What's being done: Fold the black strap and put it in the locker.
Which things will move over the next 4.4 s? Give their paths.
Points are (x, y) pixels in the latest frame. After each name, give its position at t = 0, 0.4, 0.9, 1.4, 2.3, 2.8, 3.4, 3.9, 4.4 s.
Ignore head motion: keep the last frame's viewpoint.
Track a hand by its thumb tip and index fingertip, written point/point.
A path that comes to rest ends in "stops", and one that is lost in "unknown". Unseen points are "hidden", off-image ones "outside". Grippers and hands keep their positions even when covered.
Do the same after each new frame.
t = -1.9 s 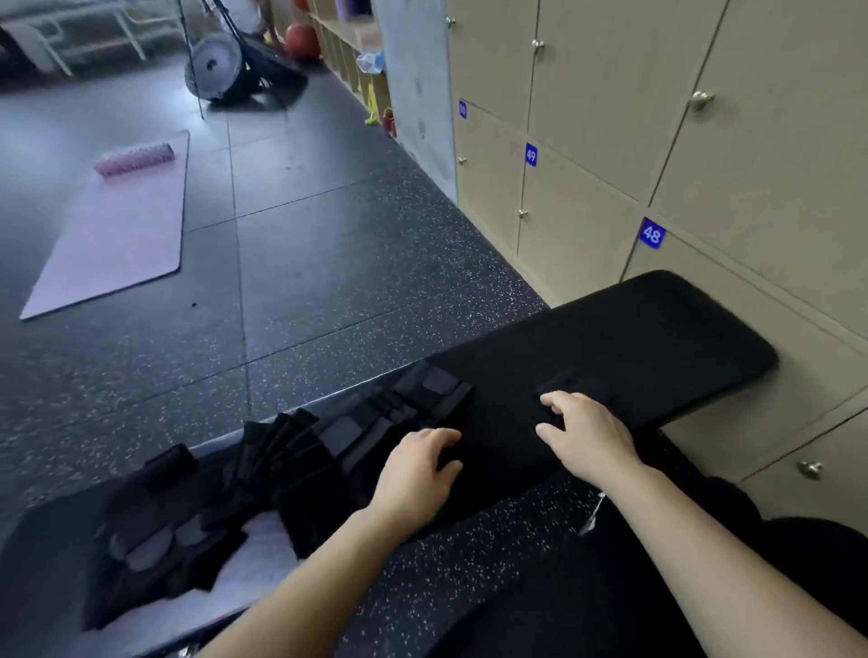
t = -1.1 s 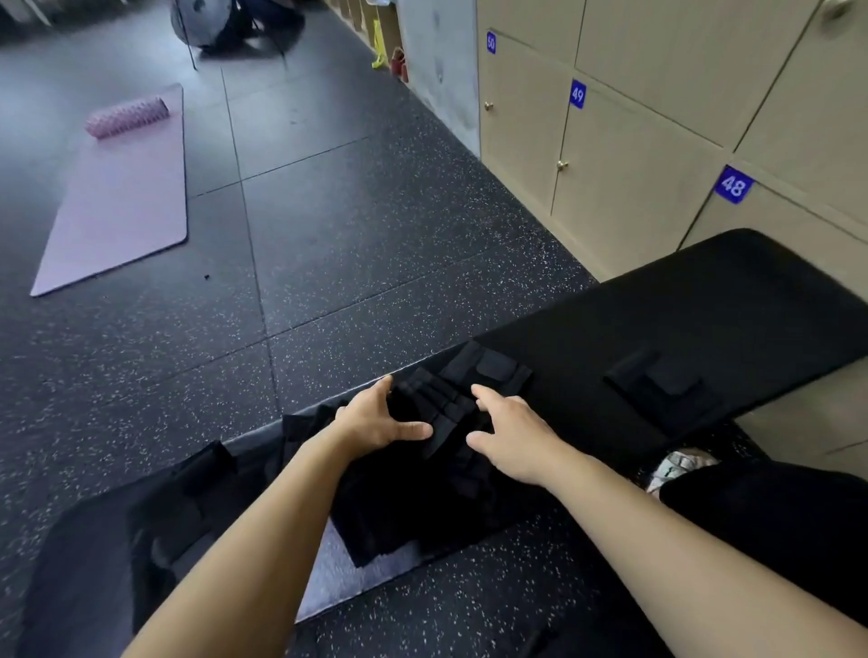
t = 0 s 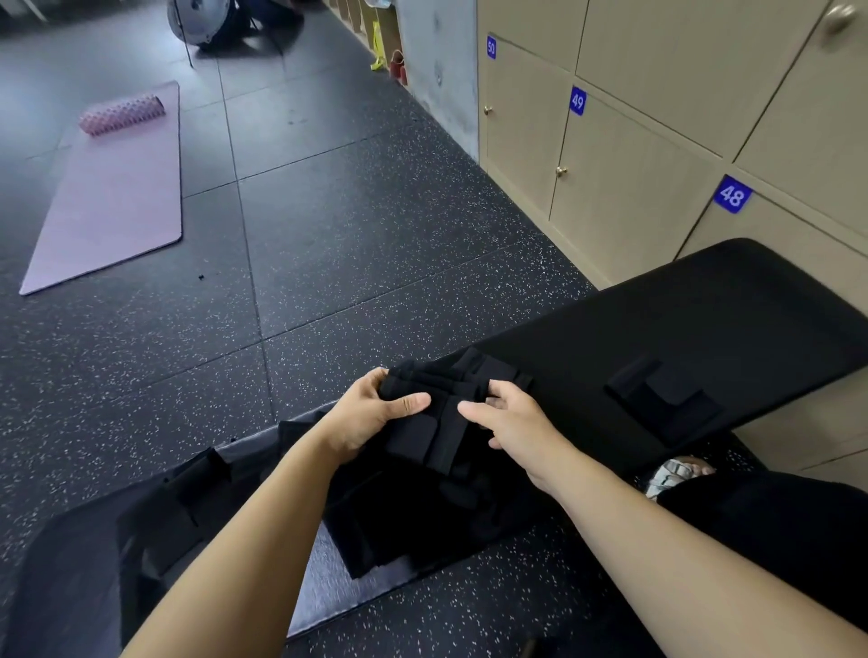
stack of folded black straps: (427, 418) (434, 414) (432, 406) (572, 367) (720, 369) (749, 359) outside outside outside
left hand: (427, 404)/(419, 385) (430, 403)/(426, 399) (431, 401)/(422, 387) (551, 351)/(531, 342) (675, 358)/(627, 362) (674, 346)/(660, 359) outside outside outside
right hand: (460, 407)/(467, 391) (453, 426)/(469, 390) (456, 425)/(471, 385) (566, 376)/(606, 343) (693, 406)/(708, 380) (713, 385)/(718, 343) outside outside outside

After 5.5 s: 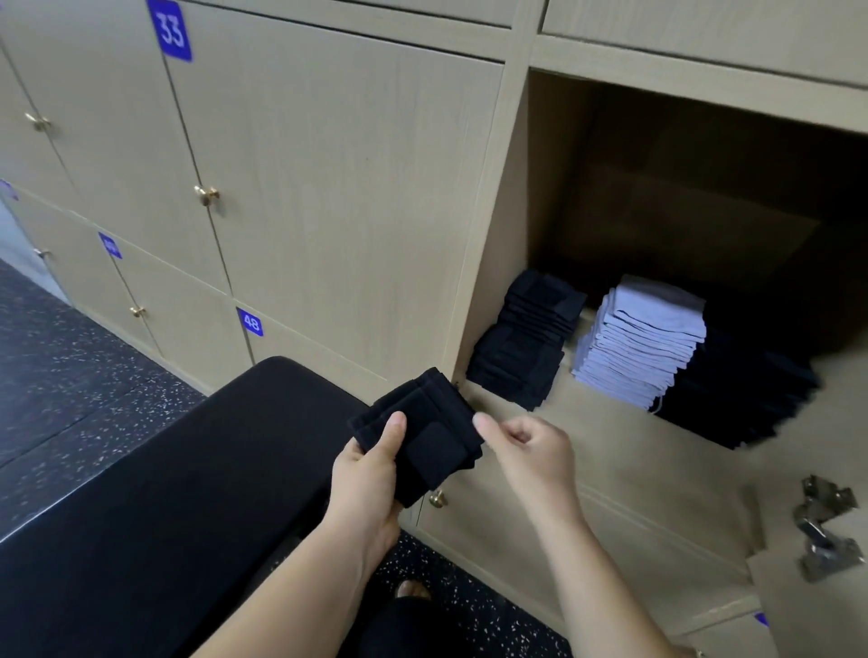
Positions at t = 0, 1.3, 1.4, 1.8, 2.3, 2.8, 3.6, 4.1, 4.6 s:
stack of folded black straps: (419, 434) (425, 439) (427, 434) (434, 427) (441, 430) (434, 429) (421, 494) (445, 460) (450, 436)
folded black strap: hidden (557, 384) (559, 365) (525, 344) (521, 347) (521, 346) (521, 346) (521, 346) hidden
folded black strap: hidden hidden hidden hidden hidden hidden (462, 447) (540, 417) (546, 340)
left hand: (405, 414)/(409, 410) (405, 413)/(409, 413) (407, 410)/(410, 409) (417, 405)/(422, 405) (425, 409)/(431, 410) (415, 401)/(418, 405) (394, 454)/(422, 456) (408, 451)/(421, 433) (419, 425)/(435, 414)
right hand: (479, 417)/(496, 447) (582, 382)/(594, 401) (584, 363)/(616, 390) (543, 344)/(568, 354) (536, 343)/(558, 340) (513, 355)/(531, 345) (495, 436)/(516, 468) (582, 416)/(578, 436) (562, 354)/(578, 364)

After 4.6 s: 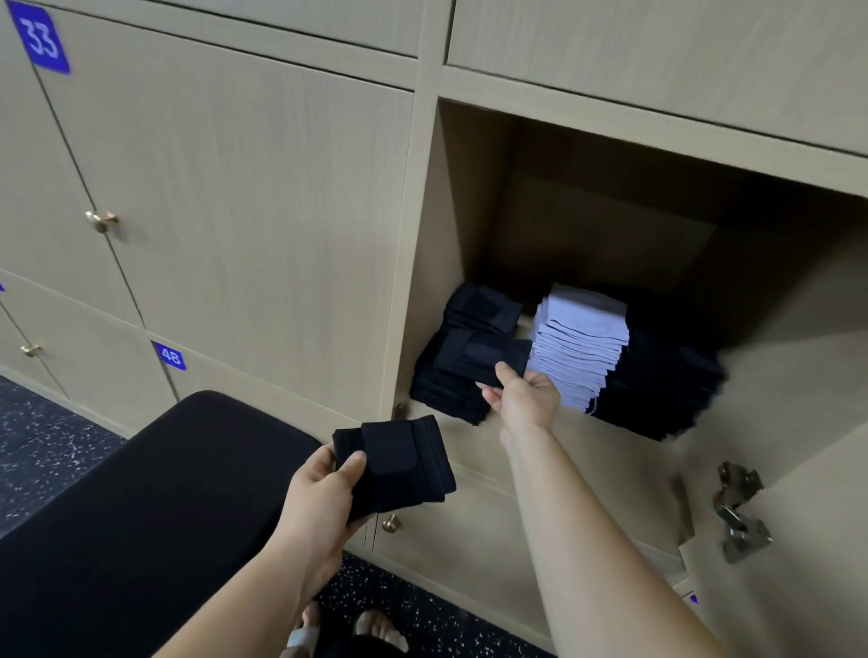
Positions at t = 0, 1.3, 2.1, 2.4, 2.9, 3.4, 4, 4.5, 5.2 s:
stack of folded black straps: (393, 464) (391, 466) (414, 528) (398, 507) (406, 441) (404, 439) (411, 435) (448, 505) (499, 469)
folded black strap: (483, 355) (465, 361) (465, 361) (465, 361) hidden hidden hidden hidden hidden
folded black strap: hidden (395, 434) (435, 464) (467, 443) (484, 345) (464, 352) stops
left hand: (360, 457)/(376, 443) (364, 445)/(376, 433) (394, 542)/(391, 449) (386, 517)/(380, 440) (387, 470)/(381, 411) (386, 470)/(381, 414) (393, 463)/(368, 402) (408, 471)/(383, 437) (454, 465)/(438, 462)
right hand: (499, 368)/(514, 376) (419, 450)/(426, 435) (473, 467)/(485, 462) (504, 453)/(506, 466) (505, 356)/(519, 360) (481, 353)/(498, 349) (477, 392)/(482, 416) (455, 512)/(457, 516) (517, 476)/(532, 494)

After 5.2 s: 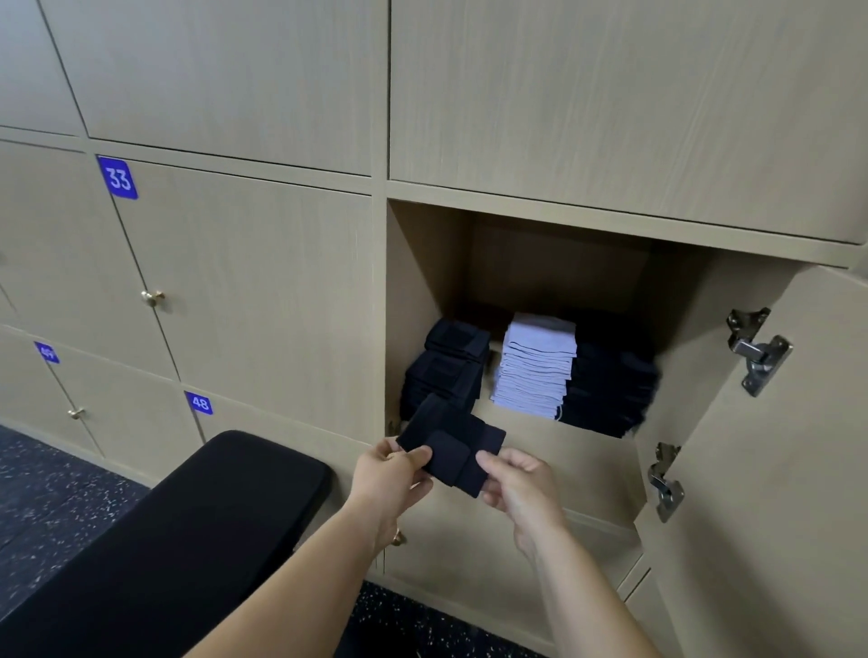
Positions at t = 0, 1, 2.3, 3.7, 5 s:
stack of folded black straps: (450, 444) (445, 358) (441, 351) (441, 351) hidden
left hand: (426, 453)/(414, 451) (435, 416)/(422, 382) (453, 434)/(439, 398) (458, 454)/(444, 426) (87, 592)/(75, 535)
right hand: (476, 458)/(486, 468) (471, 357)/(475, 359) (450, 378)/(467, 358) (445, 376)/(438, 352) (181, 566)/(193, 506)

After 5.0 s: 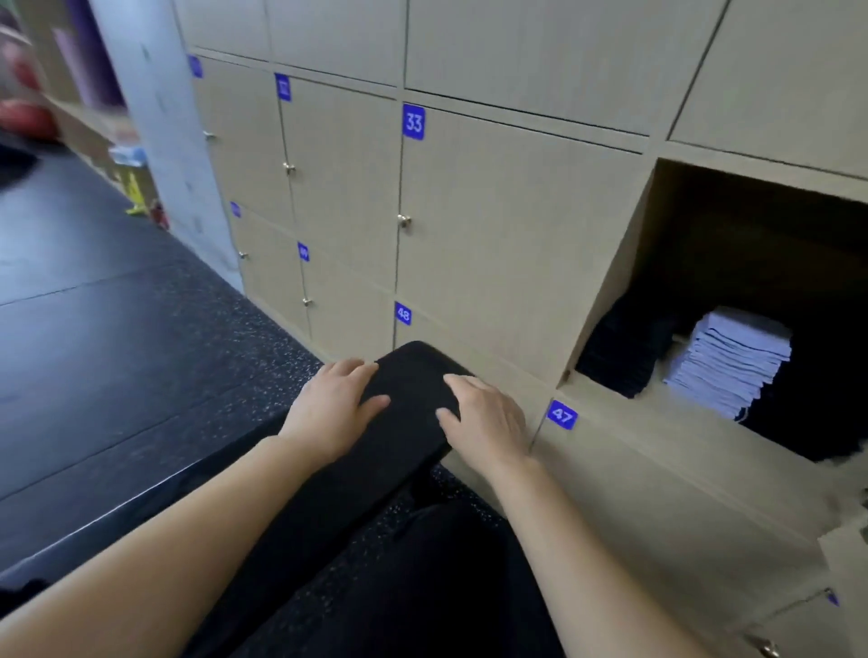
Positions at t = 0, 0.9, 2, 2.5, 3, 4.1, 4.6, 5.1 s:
bunch of black straps: hidden (116, 570) (230, 531) (216, 533) (246, 502) (243, 471) (236, 448) (242, 461)
folded black strap: hidden (137, 509) (257, 468) (258, 472) (277, 466) (281, 453) (301, 412) (282, 464)
left hand: (386, 394)/(374, 361) (124, 621)/(104, 563) (225, 575)/(234, 501) (194, 571)/(149, 514) (248, 485)/(213, 483) (234, 482)/(237, 457) (230, 451)/(230, 435) (242, 459)/(240, 458)
right hand: (441, 400)/(446, 366) (151, 565)/(157, 507) (245, 525)/(255, 494) (299, 468)/(299, 455) (284, 474)/(314, 449) (294, 470)/(298, 463) (318, 422)/(316, 414) (299, 471)/(317, 457)

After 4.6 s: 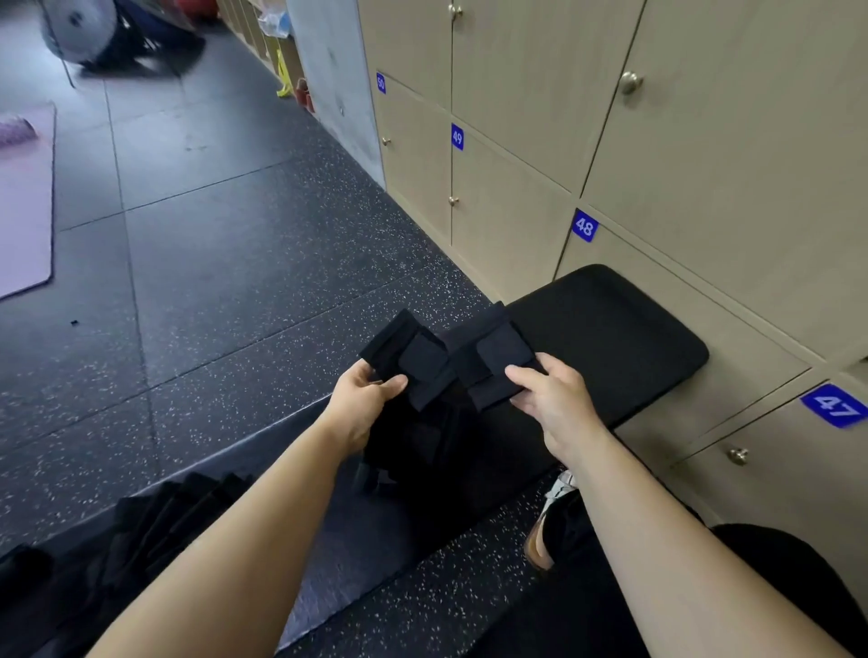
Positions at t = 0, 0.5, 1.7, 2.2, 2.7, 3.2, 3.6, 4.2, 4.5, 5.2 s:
bunch of black straps: (410, 380) (414, 392) (414, 414) (508, 356) (761, 388) outside outside outside outside outside
folded black strap: (488, 357) (456, 403) (462, 393) (618, 325) outside outside outside outside outside outside
left hand: (406, 383)/(406, 366) (415, 392)/(413, 389) (413, 433)/(417, 416) (507, 377)/(499, 362) (736, 389)/(725, 369) (867, 421)/(853, 402) outside outside outside outside
right hand: (508, 372)/(506, 361) (477, 418)/(491, 400) (477, 415)/(476, 405) (613, 352)/(610, 342) outside outside outside outside outside outside

